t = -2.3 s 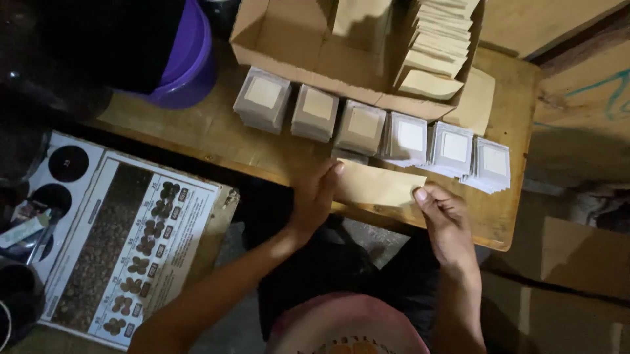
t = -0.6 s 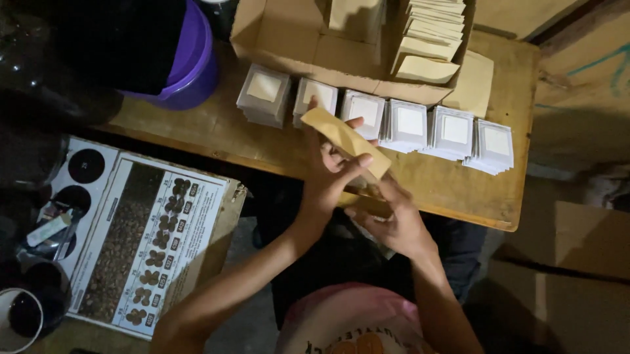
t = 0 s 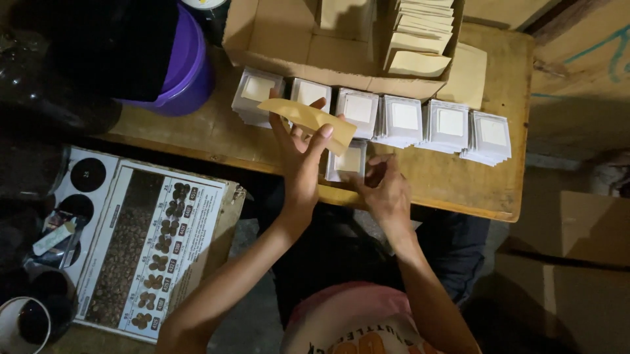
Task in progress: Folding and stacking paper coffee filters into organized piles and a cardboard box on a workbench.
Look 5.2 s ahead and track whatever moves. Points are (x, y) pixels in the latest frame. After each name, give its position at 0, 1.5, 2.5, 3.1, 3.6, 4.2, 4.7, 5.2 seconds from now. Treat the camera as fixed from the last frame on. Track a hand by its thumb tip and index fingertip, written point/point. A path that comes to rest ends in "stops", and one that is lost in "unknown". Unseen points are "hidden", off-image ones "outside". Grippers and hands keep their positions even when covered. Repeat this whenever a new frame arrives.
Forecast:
brown paper pouch: (309, 120) (320, 133) (333, 142) (338, 146) (344, 148) (395, 135) (386, 180) (387, 177)
white drip coffee filter: (348, 160) (380, 165) (381, 170) (376, 168) hidden hidden hidden hidden
left hand: (333, 124)/(271, 94) (330, 141)/(288, 122) (351, 144)/(297, 120) (353, 146)/(303, 126) (358, 151)/(314, 134) (355, 154)/(357, 152) (401, 174)/(392, 143) (387, 160)/(382, 152)
right hand: (348, 178)/(371, 166) (379, 170)/(393, 163) (376, 166)/(383, 155) (374, 170)/(386, 158) (370, 175)/(381, 154) (410, 156)/(452, 117) (414, 180)/(405, 138) (391, 167)/(397, 163)

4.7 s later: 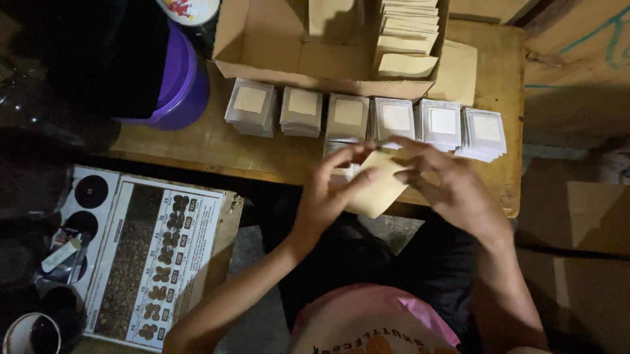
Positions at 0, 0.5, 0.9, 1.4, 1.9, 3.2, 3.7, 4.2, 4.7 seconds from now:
brown paper pouch: (375, 184) (376, 182) (382, 155) outside (331, 7) stops
brown paper pouch: (457, 73) (457, 73) (457, 73) (457, 73) (457, 73) (457, 73) (457, 73) (457, 73) (470, 68)
left hand: (387, 179)/(378, 148) (373, 165)/(369, 157) (359, 144)/(358, 137) outside outside outside (308, 28)/(300, 16) (314, 81)/(311, 71) (303, 126)/(300, 120)
right hand: (403, 183)/(390, 142) (380, 171)/(386, 166) (399, 141)/(406, 135) outside outside outside (482, 43)/(489, 44) (459, 82)/(488, 74) (475, 75)/(504, 67)

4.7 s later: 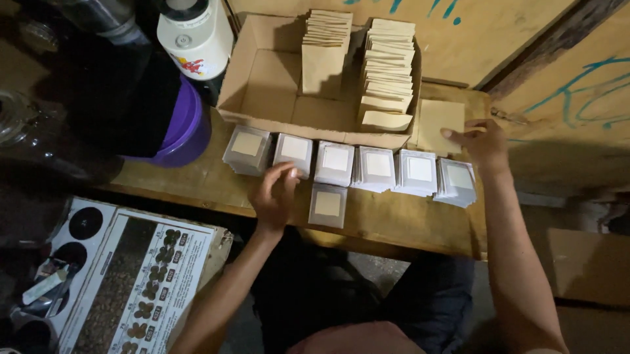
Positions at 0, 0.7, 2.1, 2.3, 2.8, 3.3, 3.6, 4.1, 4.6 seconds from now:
brown paper pouch: (441, 126) (381, 175) (334, 192) (339, 193) (337, 196) (344, 192) (343, 193) (341, 192) (349, 196)
left hand: (294, 169)/(291, 165) (330, 200)/(327, 187) (305, 180)/(304, 194) (311, 185)/(306, 199) (315, 186)/(306, 199) (313, 182)/(311, 195) (314, 180)/(311, 194) (313, 182)/(308, 195) (325, 191)/(315, 196)
right hand: (445, 132)/(469, 126) (366, 191)/(381, 198) (354, 211)/(365, 192) (364, 202)/(374, 189) (362, 198)/(375, 189) (372, 199)/(390, 191) (371, 199)/(391, 193) (363, 200)/(371, 194) (370, 203)/(371, 205)

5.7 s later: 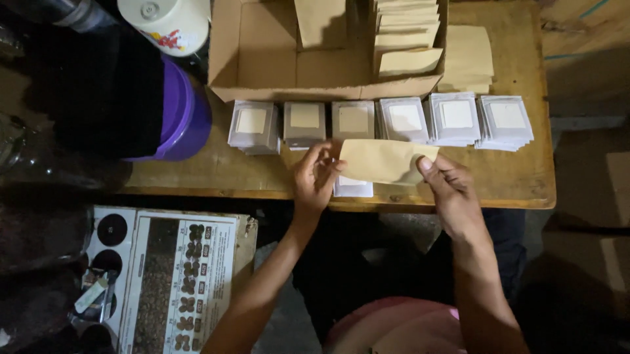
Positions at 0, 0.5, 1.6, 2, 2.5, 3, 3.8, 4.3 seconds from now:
brown paper pouch: (387, 161) (390, 161) (310, 152) (285, 161) (287, 156) (303, 158) (326, 168) (332, 169)
white drip coffee filter: (354, 184) (354, 184) (354, 184) (354, 184) (368, 175) (409, 182) (397, 190) (389, 189)
left hand: (345, 161)/(338, 154) (327, 158)/(331, 152) (343, 168)/(273, 130) (321, 156)/(254, 139) (323, 152)/(254, 139) (297, 161)/(278, 150) (330, 175)/(291, 159) (337, 172)/(297, 159)
right hand: (421, 158)/(405, 152) (416, 170)/(405, 165) (387, 184)/(391, 172) (350, 196)/(379, 178) (365, 190)/(383, 173) (412, 188)/(433, 176) (396, 190)/(400, 184) (395, 192)/(390, 184)

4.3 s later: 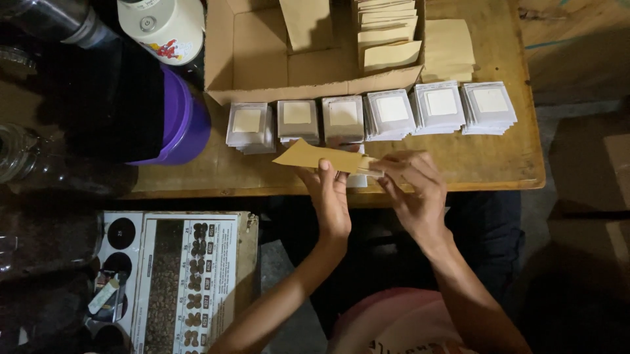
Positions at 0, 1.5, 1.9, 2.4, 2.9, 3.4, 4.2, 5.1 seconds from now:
brown paper pouch: (320, 157) (348, 77) (307, 3) (304, 21) stops
brown paper pouch: (449, 44) (449, 44) (449, 44) (449, 44) (449, 44) (449, 44) (449, 44) (397, 121)
left hand: (324, 158)/(288, 152) (308, 66)/(309, 60) outside (267, 1)/(271, 1) (265, 10)/outside (278, 32)/(274, 16) (304, 113)/(302, 105) (353, 175)/(346, 154)
right hand: (378, 172)/(371, 164) (371, 67)/(376, 51) outside outside outside outside (461, 58)/(482, 42) (382, 160)/(394, 154)

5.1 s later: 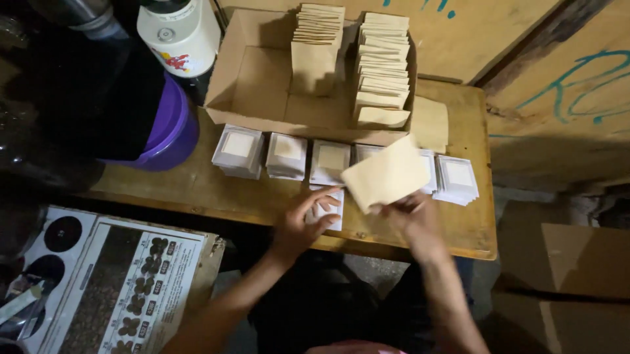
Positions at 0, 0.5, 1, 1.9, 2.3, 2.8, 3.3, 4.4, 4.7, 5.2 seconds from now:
brown paper pouch: (386, 174) (345, 186) (345, 193) (350, 199) (350, 199) (356, 202) (350, 204) (364, 195) (365, 196) (320, 202)
left hand: (340, 216)/(336, 194) (318, 190)/(320, 195) (320, 191)/(317, 192) (329, 198)/(319, 193) (330, 200)/(320, 196) (337, 204)/(325, 206) (338, 208)/(313, 216) (333, 204)/(326, 193) (332, 204)/(327, 190) (333, 229)/(288, 162)
right hand: (369, 208)/(380, 204) (367, 194)/(371, 196) (363, 196)/(368, 192) (372, 201)/(391, 194) (368, 203)/(381, 197) (371, 204)/(378, 211) (370, 210)/(375, 214) (385, 207)/(379, 200) (388, 204)/(382, 192) (326, 244)/(328, 215)

